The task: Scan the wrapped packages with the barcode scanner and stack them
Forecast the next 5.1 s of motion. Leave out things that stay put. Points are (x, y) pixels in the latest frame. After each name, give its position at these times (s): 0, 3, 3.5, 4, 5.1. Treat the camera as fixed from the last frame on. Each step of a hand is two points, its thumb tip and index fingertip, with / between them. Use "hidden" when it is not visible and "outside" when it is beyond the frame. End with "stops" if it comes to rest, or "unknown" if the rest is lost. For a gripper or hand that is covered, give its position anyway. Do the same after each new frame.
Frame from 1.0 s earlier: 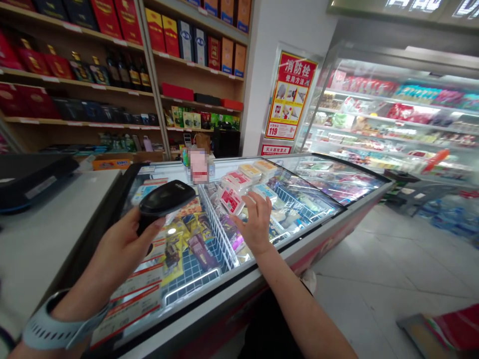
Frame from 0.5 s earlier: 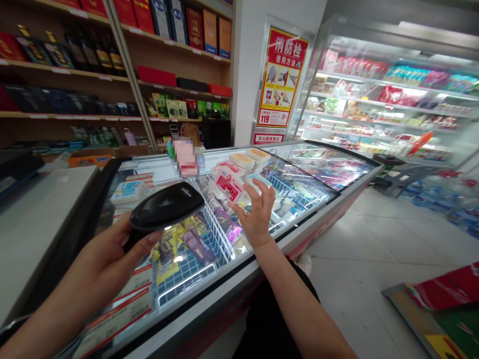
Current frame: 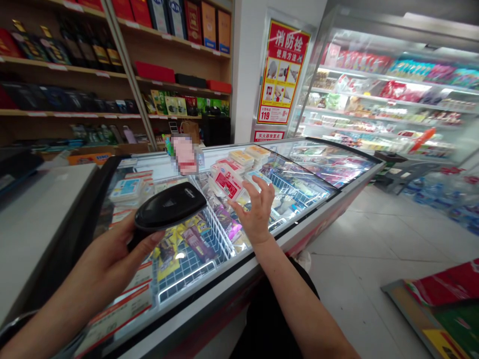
black barcode scanner: (168, 208) (71, 185) (113, 188) hidden (169, 210)
wrapped package with red label: (228, 184) (259, 176) stops
wrapped package with purple label: hidden (153, 213) (193, 206) (221, 187) (225, 185)
left hand: (164, 235)/(162, 210) (84, 202)/(76, 193) (117, 205)/(116, 193) unknown
right hand: (231, 200)/(243, 184) (156, 228)/(173, 206) (193, 217)/(202, 197) (228, 202)/(239, 185) (231, 200)/(245, 184)

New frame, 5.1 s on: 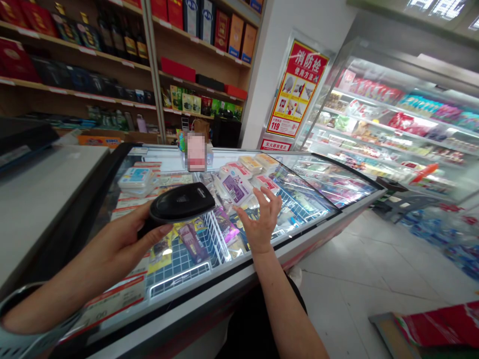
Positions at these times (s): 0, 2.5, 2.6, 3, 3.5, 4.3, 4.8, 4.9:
black barcode scanner: (180, 204) hidden hidden (52, 158) (39, 158) (28, 158) (60, 162) (70, 164)
wrapped package with purple label: (235, 188) (239, 167) stops
wrapped package with blue label: (136, 177) (136, 177) (133, 174) (133, 180) (180, 202) (200, 215) (213, 225) (216, 227)
wrapped package with yellow label: hidden hidden hidden hidden (157, 189) (164, 194) (192, 209) (193, 213)
right hand: (238, 204)/(254, 191) (146, 202)/(161, 170) (126, 200)/(149, 163) (130, 199)/(133, 173) (181, 219)/(184, 195) (145, 214)/(158, 194) (184, 214)/(194, 195) (211, 208)/(206, 197)

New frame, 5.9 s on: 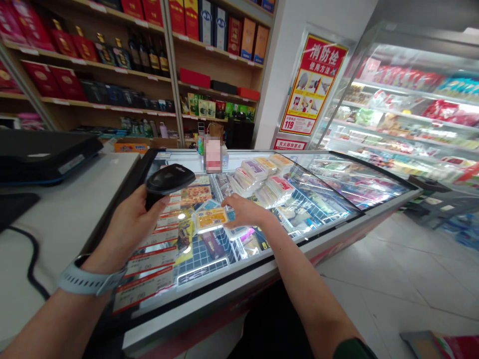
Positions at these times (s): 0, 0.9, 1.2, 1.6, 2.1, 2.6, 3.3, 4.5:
black barcode scanner: (168, 182) (193, 197) (199, 200) (201, 202) (194, 197) (170, 184) (171, 184) (183, 189)
wrapped package with blue label: (236, 225) (236, 225) (236, 225) (236, 225) (236, 225) (236, 225) (233, 224) (230, 185)
wrapped package with yellow label: (211, 218) (235, 183) (238, 181) (238, 182) (251, 177) (284, 180) stops
left hand: (169, 197)/(166, 187) (190, 214)/(189, 195) (195, 218)/(195, 204) (196, 219)/(197, 203) (191, 215)/(189, 200) (170, 199)/(163, 196) (172, 201)/(166, 194) (182, 209)/(179, 192)
right hand: (225, 227)/(220, 206) (235, 195)/(249, 182) (237, 193)/(253, 181) (237, 193)/(253, 181) (250, 190)/(267, 178) (284, 186)/(297, 184) (225, 238)/(247, 227) (232, 199)/(241, 181)

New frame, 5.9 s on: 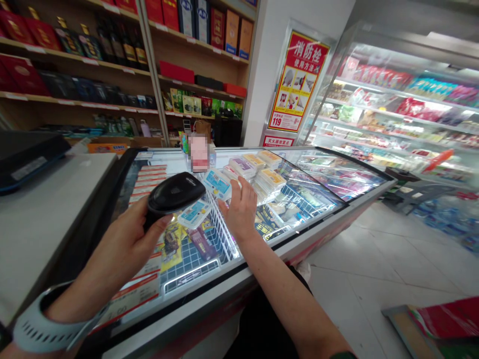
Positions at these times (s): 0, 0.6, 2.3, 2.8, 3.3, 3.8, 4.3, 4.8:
black barcode scanner: (174, 195) (156, 186) hidden (176, 197) stops
wrapped package with blue label: (218, 184) (245, 162) stops
wrapped package with blue label: (194, 213) (194, 213) (206, 212) (221, 190) stops
left hand: (172, 216)/(170, 200) (155, 206)/(153, 193) unknown
right hand: (220, 199)/(231, 181) (241, 167)/(256, 164) (212, 225)/(218, 205) (222, 204)/(233, 189) (221, 204)/(233, 189) (221, 204)/(234, 189) (220, 205)/(234, 191) (219, 205)/(234, 193)

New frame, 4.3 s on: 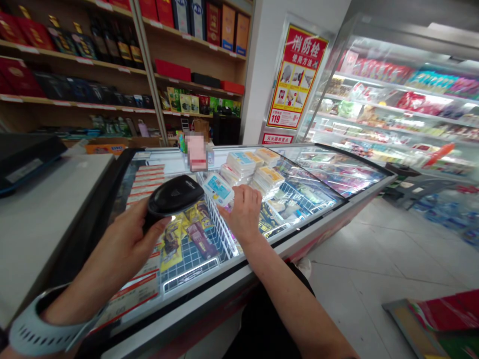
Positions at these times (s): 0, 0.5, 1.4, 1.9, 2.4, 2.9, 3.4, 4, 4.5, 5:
black barcode scanner: (174, 197) (175, 198) (177, 201) (180, 204) (181, 202) (176, 201) (174, 199) (199, 234) (338, 312) (394, 288)
wrapped package with blue label: (219, 188) (219, 188) (218, 188) (216, 188) (215, 188) (264, 173) (274, 172) stops
left hand: (170, 218)/(169, 202) (171, 219)/(170, 204) (172, 221)/(168, 215) (176, 224)/(174, 218) (177, 221)/(176, 214) (170, 221)/(167, 216) (169, 218)/(166, 210) (191, 263)/(185, 225) outside/(357, 354) (244, 205)/(225, 188)
right hand: (218, 204)/(232, 189) (217, 204)/(232, 191) (219, 202)/(230, 190) (219, 202)/(228, 189) (216, 203)/(229, 187) (260, 185)/(275, 176) (274, 178)/(288, 172) (215, 344)/(211, 268) (331, 328)/(301, 290) (388, 287)/(366, 278)

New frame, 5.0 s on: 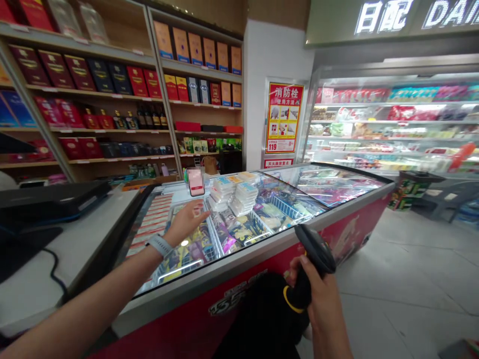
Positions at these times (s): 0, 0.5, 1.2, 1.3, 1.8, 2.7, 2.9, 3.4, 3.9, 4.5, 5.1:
black barcode scanner: (312, 259) (274, 225) (252, 214) (251, 214) (271, 223) (271, 237) (275, 236) (286, 245) (275, 244) (265, 234) (252, 209)
wrapped package with blue label: (248, 187) (248, 187) (248, 187) (248, 187) (248, 187) (248, 187) (248, 187) (248, 190) (236, 191) (217, 193) (217, 193)
stack of white wrapped packages: (219, 197) (220, 197) (220, 198) (219, 198) (217, 196) (215, 192) stops
stack of white wrapped packages: (242, 203) (242, 203) (242, 203) (242, 203) (242, 203) (242, 203) (242, 203) (243, 206) (233, 206) (217, 207) (217, 207)
left hand: (213, 210)/(205, 202) (223, 190)/(214, 176) (225, 187)/(217, 178) (224, 187)/(216, 176) (246, 223)/(249, 223) (215, 201)/(206, 209) (238, 220)/(239, 220) (284, 213)/(285, 204) unknown
right hand: (301, 255)/(299, 257) (264, 231)/(267, 234) (242, 215)/(245, 220) (242, 216)/(244, 221) (260, 221)/(262, 227) (262, 237)/(261, 248) (265, 235)/(265, 242) (274, 242)/(272, 251) (264, 243)/(261, 256) (254, 235)/(256, 243) (244, 216)/(248, 223)

